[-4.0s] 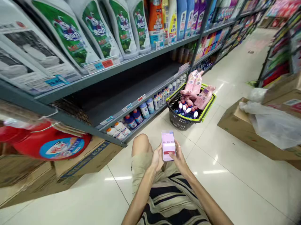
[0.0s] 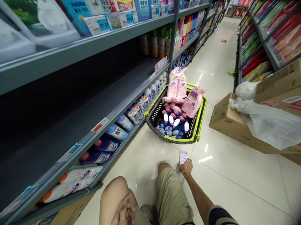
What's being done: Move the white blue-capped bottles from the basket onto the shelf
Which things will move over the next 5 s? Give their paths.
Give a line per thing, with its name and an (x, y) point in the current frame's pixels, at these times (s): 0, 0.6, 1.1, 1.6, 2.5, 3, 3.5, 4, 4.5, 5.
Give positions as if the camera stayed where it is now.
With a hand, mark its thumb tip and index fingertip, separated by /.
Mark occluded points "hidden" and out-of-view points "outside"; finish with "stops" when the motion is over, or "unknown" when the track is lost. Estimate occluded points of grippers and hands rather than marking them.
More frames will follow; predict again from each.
white blue-capped bottle: hidden hidden hidden hidden (148, 186) outside outside outside hidden hidden
right hand: (181, 163)/(186, 158) (162, 128)/(160, 123) (161, 130)/(161, 127) unknown

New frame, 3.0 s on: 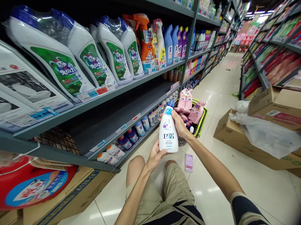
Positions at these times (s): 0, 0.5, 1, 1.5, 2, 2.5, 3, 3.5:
white blue-capped bottle: (168, 129) (167, 128) (161, 126) (151, 131) (136, 147) (103, 146) (88, 132) (88, 133)
left hand: (167, 149)/(167, 138) (166, 147)/(166, 137) (161, 146)/(161, 135) (152, 153)/(151, 137) (139, 170)/(137, 150) (109, 164)/(107, 153) (92, 141)/(90, 134) unknown
right hand: (173, 110)/(164, 112) (172, 108)/(162, 111) (164, 108)/(158, 110) (153, 116)/(150, 115) (134, 152)/(134, 135) (107, 160)/(105, 146) (94, 141)/(90, 131) (94, 140)/(89, 132)

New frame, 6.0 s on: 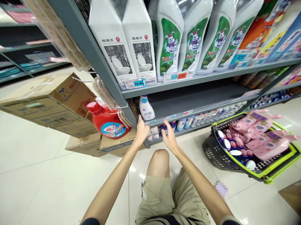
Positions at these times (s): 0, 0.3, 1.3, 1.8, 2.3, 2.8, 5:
right hand: (164, 130)/(163, 121) (201, 176)/(197, 170) (154, 121)/(154, 122) stops

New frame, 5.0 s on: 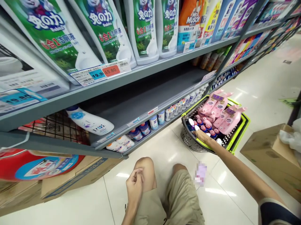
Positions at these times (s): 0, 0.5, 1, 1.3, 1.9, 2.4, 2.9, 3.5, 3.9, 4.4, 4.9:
white blue-capped bottle: hidden (201, 137) (222, 128) (238, 136) (135, 186) (117, 191) (115, 191) (120, 180) (142, 164) (135, 146) (123, 126)
left hand: (141, 170)/(143, 170) (141, 169)/(142, 169) (192, 137)/(189, 127) (219, 176)/(209, 141) outside/(139, 189) outside/(125, 192) outside/(125, 193) outside/(128, 183) (139, 194)/(137, 169) (128, 167)/(125, 154) (129, 178)/(132, 171)

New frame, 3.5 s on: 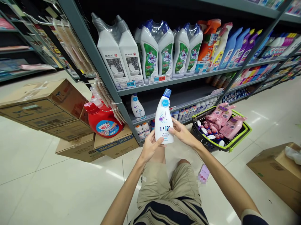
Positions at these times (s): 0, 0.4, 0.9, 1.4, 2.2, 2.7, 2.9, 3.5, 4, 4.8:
white blue-capped bottle: (164, 119) (168, 126) (162, 120) (158, 107) (153, 104) (150, 102) stops
left hand: (164, 138)/(162, 128) (165, 139)/(163, 130) (156, 131)/(154, 125) (152, 143)/(153, 142) stops
right hand: (169, 130)/(167, 116) (168, 136)/(166, 127) (161, 128)/(161, 122) (156, 115)/(157, 109) unknown

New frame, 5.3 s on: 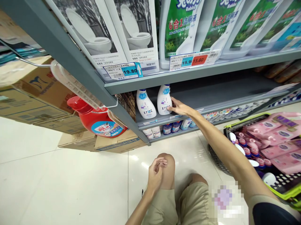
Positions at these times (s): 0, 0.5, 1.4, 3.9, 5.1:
left hand: (162, 162)/(164, 159) (163, 162)/(165, 160) (163, 162)/(164, 160) (188, 177)/(185, 170) outside/(283, 206)
right hand: (167, 110)/(164, 100) (165, 110)/(165, 102) (164, 110)/(166, 100) (228, 149)/(230, 145) unknown

